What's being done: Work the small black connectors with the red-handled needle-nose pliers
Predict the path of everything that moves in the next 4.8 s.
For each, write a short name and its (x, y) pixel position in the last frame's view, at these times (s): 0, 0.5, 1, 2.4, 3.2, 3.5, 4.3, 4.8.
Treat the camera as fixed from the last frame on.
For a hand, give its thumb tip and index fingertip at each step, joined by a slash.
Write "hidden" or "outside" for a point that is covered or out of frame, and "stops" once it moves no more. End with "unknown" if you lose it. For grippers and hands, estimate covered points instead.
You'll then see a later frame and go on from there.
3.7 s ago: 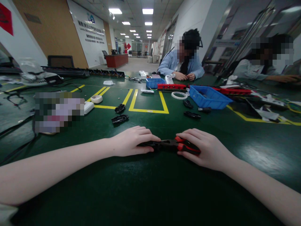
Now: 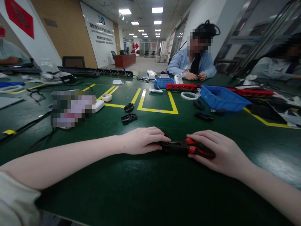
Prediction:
left hand: (160, 148)/(170, 142) (160, 147)/(172, 142) (160, 146)/(173, 141) (160, 147)/(165, 142) (160, 148)/(162, 144) (160, 148)/(162, 143) (161, 147)/(161, 142) (162, 152)/(158, 143)

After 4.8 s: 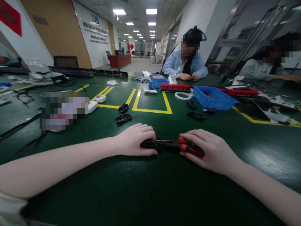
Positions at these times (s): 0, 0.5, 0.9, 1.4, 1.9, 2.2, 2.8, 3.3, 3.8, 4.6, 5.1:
left hand: (156, 152)/(152, 143) (156, 153)/(159, 138) (155, 153)/(161, 138) (156, 152)/(161, 137) (156, 151)/(161, 138) (155, 150)/(161, 138) (156, 151)/(161, 139) (156, 150)/(161, 139) (156, 150)/(161, 139) (153, 147)/(163, 140) (154, 146)/(162, 142)

